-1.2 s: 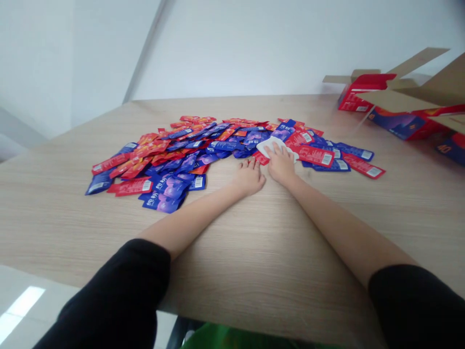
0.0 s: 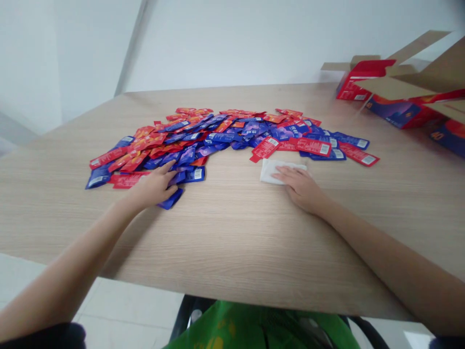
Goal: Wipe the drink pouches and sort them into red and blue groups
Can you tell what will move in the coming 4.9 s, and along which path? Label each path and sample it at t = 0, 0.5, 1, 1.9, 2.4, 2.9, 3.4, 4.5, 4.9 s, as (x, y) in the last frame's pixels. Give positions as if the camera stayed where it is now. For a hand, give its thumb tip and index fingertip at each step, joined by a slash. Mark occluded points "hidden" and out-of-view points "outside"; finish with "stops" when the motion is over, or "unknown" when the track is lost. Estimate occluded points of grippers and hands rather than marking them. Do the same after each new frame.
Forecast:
white folded wipe: (276, 171) (308, 169) (315, 166) (317, 166) (316, 165) (316, 165) (315, 166) (325, 163) (267, 188)
blue drink pouch: (172, 177) (277, 190) (267, 195) (281, 203) (283, 201) (282, 202) (284, 204) (284, 193) (289, 183)
left hand: (176, 183)/(180, 174) (272, 192)/(276, 183) (317, 215)/(313, 189) (297, 196)/(295, 180) (280, 197)/(279, 180) (273, 194)/(273, 177) (301, 205)/(301, 188) (269, 217)/(268, 196) (273, 221)/(266, 204)
right hand: (289, 182)/(273, 174) (316, 183)/(303, 171) (322, 178)/(311, 166) (322, 179)/(311, 166) (322, 179)/(311, 166) (322, 179)/(311, 166) (322, 180)/(311, 167) (334, 170)/(329, 154) (276, 198)/(267, 183)

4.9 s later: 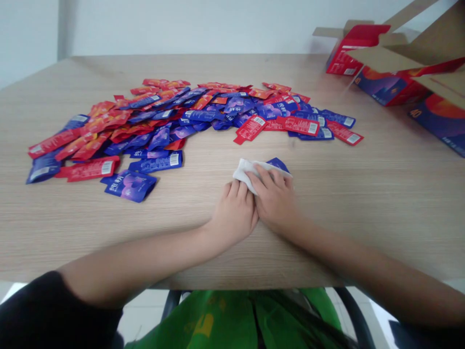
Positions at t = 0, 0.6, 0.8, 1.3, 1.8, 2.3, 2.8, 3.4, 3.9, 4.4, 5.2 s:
white folded wipe: (252, 173) (273, 152) (251, 171) (267, 153) (248, 181) (267, 156) (263, 158) (267, 161) (262, 161) (274, 161) (274, 160)
blue drink pouch: (275, 167) (261, 172) (268, 160) (259, 173) (269, 167) (258, 175) (256, 178) stops
left hand: (258, 207)/(252, 190) (255, 211)/(250, 187) (254, 211)/(250, 189) (254, 211)/(249, 187) (254, 211)/(250, 191) (251, 211)/(249, 188) (251, 211)/(248, 188) (252, 210)/(246, 189) (252, 210)/(247, 188) (251, 209)/(244, 189) (247, 211)/(246, 189)
right hand: (262, 184)/(252, 167) (267, 174)/(262, 156) (260, 180)/(251, 164) (265, 174)/(259, 159) (259, 189)/(249, 172) (264, 180)/(258, 162) (269, 172)/(260, 158) (267, 180)/(260, 162) (270, 174)/(261, 161) (271, 182)/(266, 164) (268, 180)/(265, 161)

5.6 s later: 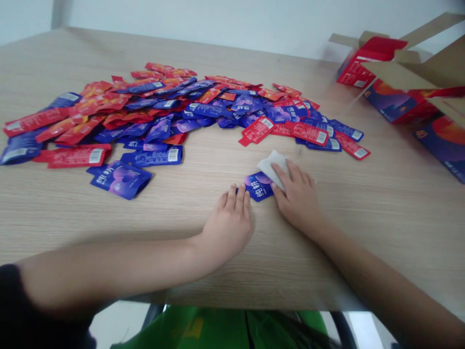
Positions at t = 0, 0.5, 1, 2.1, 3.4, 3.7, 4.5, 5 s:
white folded wipe: (275, 167) (249, 181) (258, 175) (282, 160) (285, 157) (277, 158) (261, 176) (272, 171)
blue drink pouch: (261, 185) (274, 172) (256, 191) (266, 181) (272, 187) (270, 190) (255, 197) (260, 191)
left hand: (247, 217)/(247, 194) (248, 216)/(246, 196) (248, 216)/(247, 195) (252, 193)/(245, 187) (254, 203)/(257, 199) (256, 209)/(259, 203) (251, 218)/(249, 197) (251, 218)/(249, 200)
right hand: (269, 187)/(268, 167) (259, 194)/(252, 175) (266, 191)/(259, 171) (287, 174)/(280, 160) (292, 170)/(286, 155) (283, 171)/(277, 158) (266, 195)/(262, 174) (269, 195)/(265, 175)

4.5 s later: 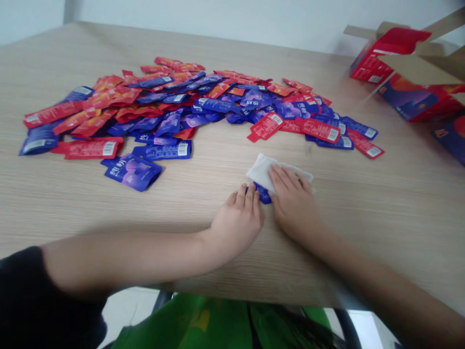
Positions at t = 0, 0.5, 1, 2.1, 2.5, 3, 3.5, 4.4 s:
white folded wipe: (270, 173) (281, 168) (260, 179) (265, 169) (276, 160) (276, 163) (258, 175) (293, 126)
blue drink pouch: (264, 193) (268, 188) (285, 173) (261, 188) (267, 184) (263, 186) (281, 167) hidden
left hand: (259, 214)/(257, 193) (259, 214)/(257, 196) (257, 214)/(255, 198) (256, 213)/(258, 195) (256, 213)/(258, 195) (256, 213)/(256, 195) (257, 212)/(256, 197) (288, 159)/(283, 143)
right hand: (275, 191)/(271, 171) (278, 191)/(274, 171) (269, 197)/(261, 177) (271, 188)/(266, 169) (275, 185)/(270, 166) (276, 187)/(270, 168) (270, 196)/(261, 174) (300, 142)/(293, 122)

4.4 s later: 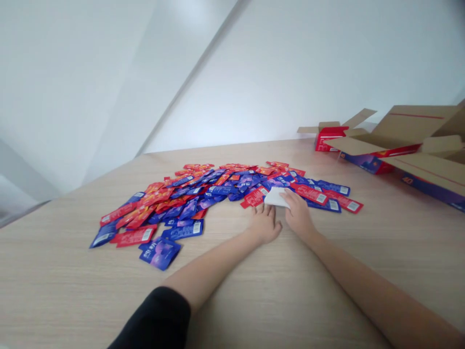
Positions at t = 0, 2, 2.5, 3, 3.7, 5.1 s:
white folded wipe: (278, 197) (291, 232) (291, 230) (306, 223) (306, 221) (261, 246)
red drink pouch: (198, 167) hidden (203, 149) (261, 251) (261, 280) (285, 236)
right hand: (288, 208)/(277, 194) (307, 248)/(287, 227) (309, 246)/(289, 227) (323, 235)/(306, 220) (321, 234)/(307, 219) (271, 261)/(260, 240)

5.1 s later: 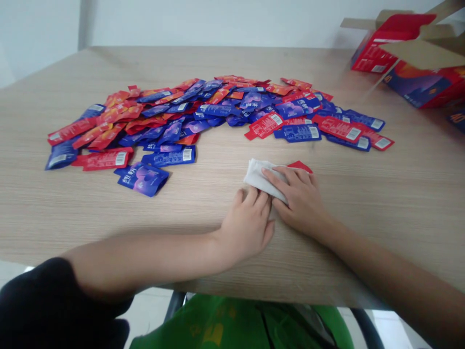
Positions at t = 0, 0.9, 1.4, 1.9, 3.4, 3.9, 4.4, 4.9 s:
white folded wipe: (265, 177) (286, 162) (296, 154) (267, 173) (302, 184) (298, 192) (299, 186) (305, 192)
red drink pouch: (298, 169) (277, 180) (282, 177) (294, 165) (272, 181) (272, 180) (274, 176) (275, 175)
left hand: (275, 220)/(268, 202) (274, 214)/(264, 185) (275, 215)/(266, 193) (271, 212)/(263, 194) (272, 212)/(264, 190) stops
right hand: (274, 192)/(264, 171) (291, 182)/(282, 165) (299, 174)/(293, 150) (276, 188)/(267, 170) (298, 168)/(296, 170) (296, 182)/(300, 162) (289, 191)/(304, 163) (298, 198)/(308, 174)

